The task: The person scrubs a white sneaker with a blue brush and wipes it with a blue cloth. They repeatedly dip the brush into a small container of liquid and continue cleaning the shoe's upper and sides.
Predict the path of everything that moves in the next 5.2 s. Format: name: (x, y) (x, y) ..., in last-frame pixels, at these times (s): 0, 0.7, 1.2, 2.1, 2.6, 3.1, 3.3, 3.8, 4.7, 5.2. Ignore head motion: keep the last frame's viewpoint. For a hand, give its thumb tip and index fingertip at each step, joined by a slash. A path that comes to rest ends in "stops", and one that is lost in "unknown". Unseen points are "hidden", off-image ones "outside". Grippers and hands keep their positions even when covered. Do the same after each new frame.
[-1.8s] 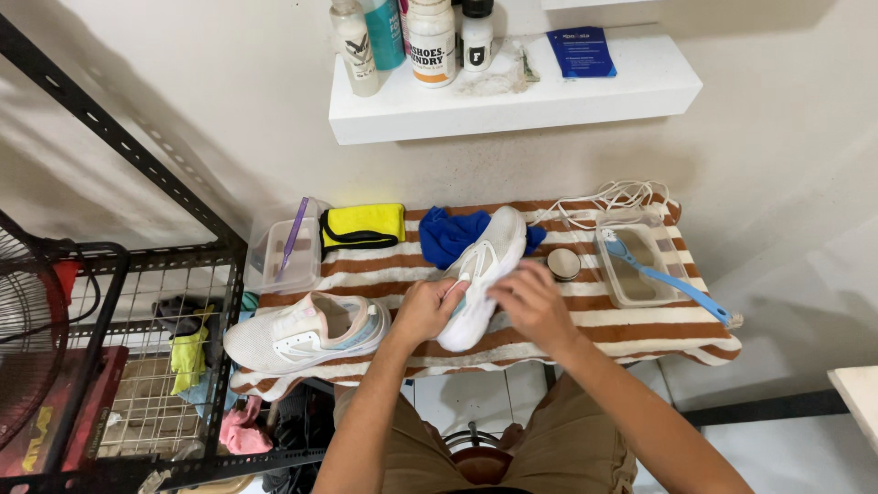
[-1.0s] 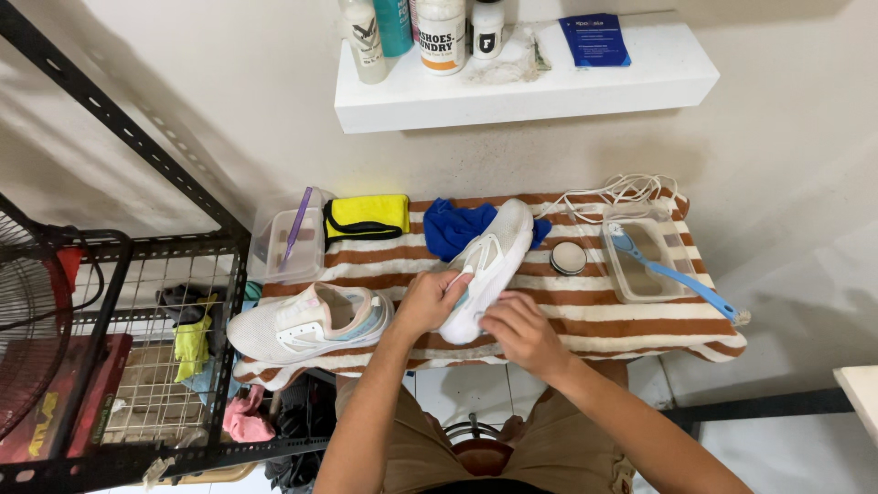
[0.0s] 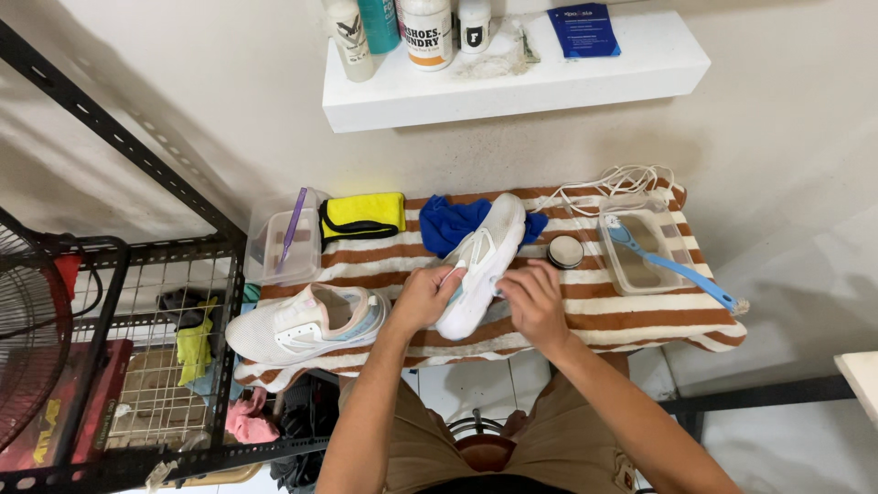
white sneaker with light blue trim: (483, 266) (482, 265) (481, 266) (482, 267) (484, 263) (486, 263) (485, 263) (490, 264) (486, 267) (512, 241)
small white and blue cleaning pad: (497, 287) (490, 288) hidden hidden hidden (480, 277) hidden hidden (504, 257) (560, 172)
left hand: (459, 272)/(446, 294) (459, 273)/(446, 295) (459, 272)/(446, 295) (464, 274)/(453, 293) (465, 275)/(451, 297) (468, 274)/(456, 299) (469, 274)/(457, 299) (472, 274)/(461, 298) (474, 277)/(458, 299) (492, 295)/(484, 298)
right hand: (501, 287)/(497, 286) (494, 296)/(490, 296) (512, 258)/(505, 257) (503, 262)/(499, 264) (476, 303)/(471, 303) (489, 285)/(483, 284) (485, 297)/(477, 294) (469, 325)/(466, 325) (508, 259)/(501, 263) (565, 170)/(562, 162)

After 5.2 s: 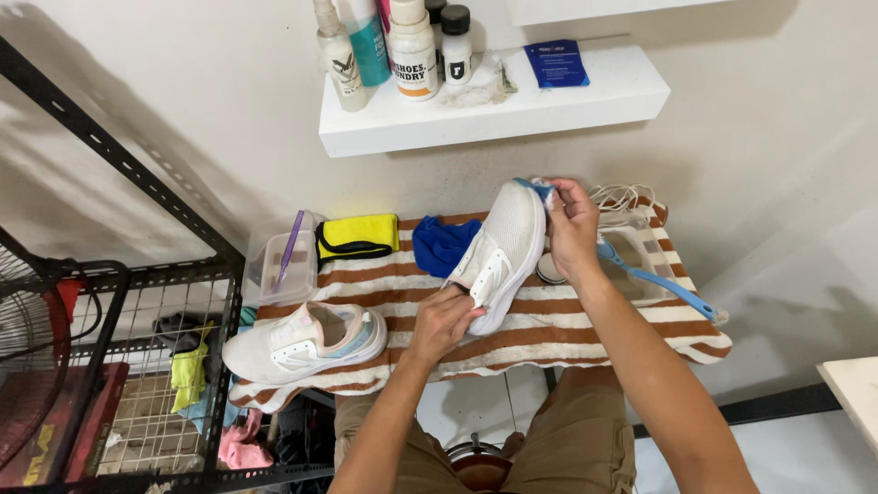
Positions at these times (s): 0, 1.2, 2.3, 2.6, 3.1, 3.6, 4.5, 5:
white sneaker with light blue trim: (501, 257) (484, 281) (482, 276) (480, 273) (478, 271) (477, 264) (477, 282) (478, 283)
small white and blue cleaning pad: (545, 191) (495, 241) (509, 244) (511, 250) (503, 262) (505, 255) hidden hidden
left hand: (483, 309)/(476, 312) (468, 212)/(497, 222) (451, 209)/(468, 213) (448, 205)/(465, 211) (441, 200)/(462, 206) (443, 188)/(469, 200) (472, 193)/(505, 219) (477, 194)/(507, 222)
right hand: (549, 190)/(545, 182) (499, 244)/(499, 240) (511, 247)/(513, 243) (512, 255)/(513, 252) (503, 270)/(504, 267) (506, 259)/(508, 257) (494, 258)/(495, 260) (490, 243)/(488, 242)

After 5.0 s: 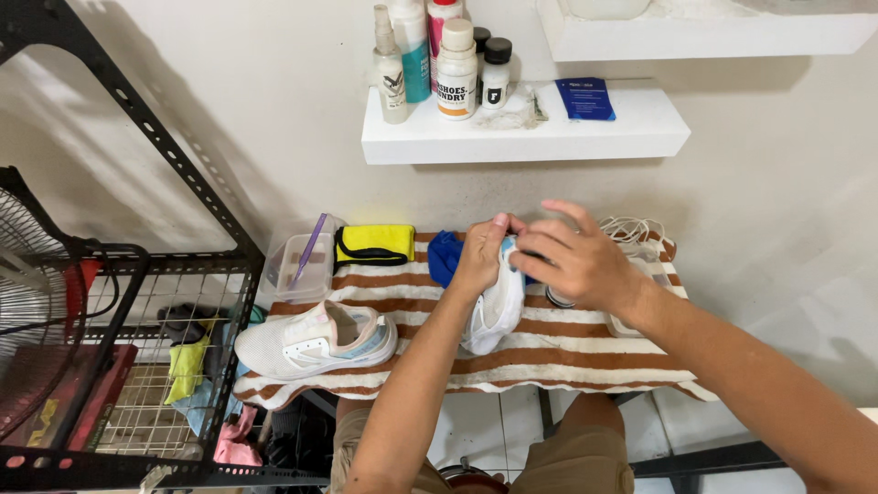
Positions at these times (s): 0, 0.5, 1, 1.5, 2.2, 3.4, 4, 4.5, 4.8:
white sneaker with light blue trim: (498, 296) (490, 284) (483, 279) (488, 283) (490, 287) (493, 292) (488, 292) (489, 282) (490, 280)
small white and blue cleaning pad: hidden hidden (492, 300) (503, 261) hidden hidden hidden hidden hidden
left hand: (505, 211)/(531, 240) (485, 195)/(515, 225) (476, 190)/(505, 220) (497, 189)/(520, 222) (506, 196)/(529, 231) (513, 203)/(536, 236) (498, 198)/(525, 232) (494, 190)/(520, 223) (495, 189)/(522, 222)
right hand: (517, 257)/(515, 257) (504, 283)/(506, 287) (493, 307)/(495, 308) (509, 257)/(508, 265) (500, 306)/(504, 306) (505, 276)/(511, 278) (498, 281)/(506, 280) (493, 305)/(498, 304) (494, 295)/(499, 298)

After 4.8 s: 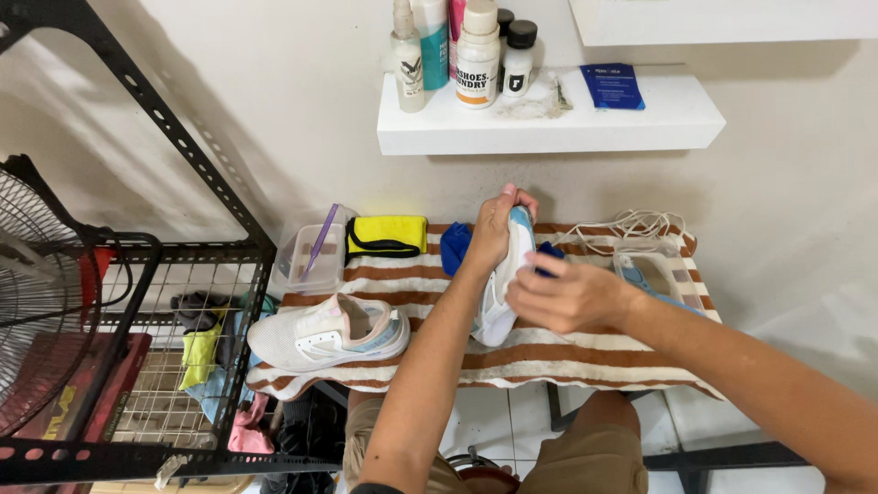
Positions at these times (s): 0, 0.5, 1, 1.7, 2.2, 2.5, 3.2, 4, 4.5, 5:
white sneaker with light blue trim: (503, 277) (505, 285) (502, 279) (496, 277) (491, 271) (495, 273) (495, 271) (490, 270) stops
small white and blue cleaning pad: hidden hidden (520, 245) (515, 257) (504, 295) (509, 281) (513, 273) (501, 267) (504, 262) (507, 277)
left hand: (511, 184)/(538, 218) (512, 187)/(539, 218) (500, 185)/(528, 218) (485, 184)/(517, 214) (469, 178)/(499, 206) (479, 177)/(509, 206) (474, 177)/(505, 205) (465, 178)/(497, 206) stops
right hand: (509, 293)/(514, 297) (516, 257)/(522, 262) (519, 256)/(521, 249) (519, 263)/(516, 261) (504, 294)/(506, 296) (510, 274)/(511, 278) (513, 275)/(515, 277) (503, 265)/(507, 272) (503, 267)/(507, 267) (505, 286)/(508, 283)

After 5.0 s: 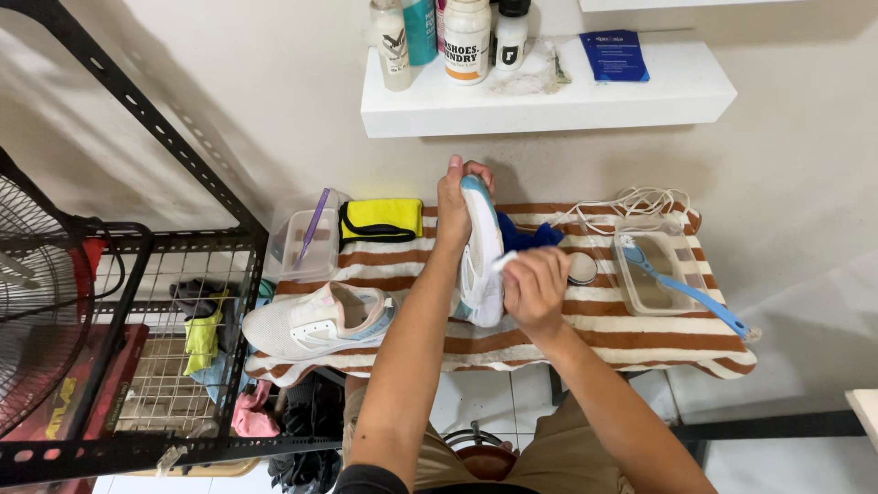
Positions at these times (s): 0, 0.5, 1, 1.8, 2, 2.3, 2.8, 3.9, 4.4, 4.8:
white sneaker with light blue trim: (480, 254) (481, 254) (479, 255) (491, 262) (492, 261) (485, 258) (486, 256) (489, 261) (490, 268) (492, 269)
small white and blue cleaning pad: (503, 261) (500, 284) (499, 270) (517, 226) (504, 259) (497, 258) hidden hidden (493, 235) (498, 218)
left hand: (454, 155)/(489, 185) (461, 154)/(494, 185) (461, 156)/(495, 188) (487, 160)/(517, 196) (487, 158)/(517, 194) (477, 158)/(511, 193) (478, 156)/(509, 192) (492, 166)/(522, 202) (498, 165)/(526, 204) (500, 170)/(532, 204)
right hand: (502, 270)/(506, 267) (499, 291)/(501, 292) (497, 273)/(499, 277) (519, 226)/(518, 231) (499, 262)/(501, 268) (496, 265)/(497, 268) (493, 287)/(497, 283) (497, 295)/(495, 294) (504, 266)/(498, 258) (504, 227)/(507, 236)

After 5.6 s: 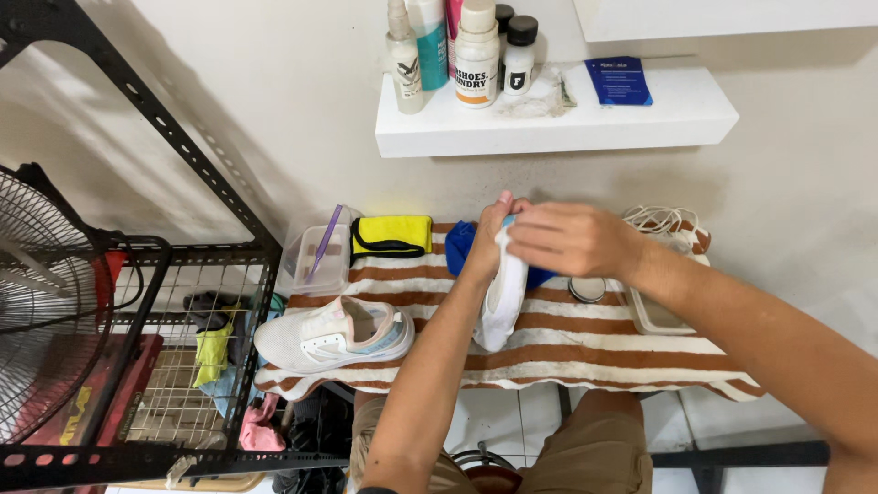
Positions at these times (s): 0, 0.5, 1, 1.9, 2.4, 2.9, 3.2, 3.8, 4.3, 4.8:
white sneaker with light blue trim: (502, 287) (500, 285) (495, 280) (491, 268) stops
small white and blue cleaning pad: (503, 237) (504, 268) (498, 274) (501, 285) (484, 324) (481, 326) (492, 326) (501, 305) (505, 285) (512, 291)
left hand: (511, 193)/(535, 226) (509, 188)/(540, 228) (492, 185)/(526, 221) (461, 177)/(493, 202) (454, 175)/(489, 202) (461, 174)/(493, 203) stops
right hand: (516, 251)/(515, 251) (511, 286)/(513, 283) (502, 283)/(503, 286) (501, 293)/(507, 301) (485, 324)/(494, 330) (477, 331)/(488, 337) (494, 333)/(501, 339) (500, 315)/(504, 319) (508, 289)/(507, 299) (515, 294)/(515, 304)

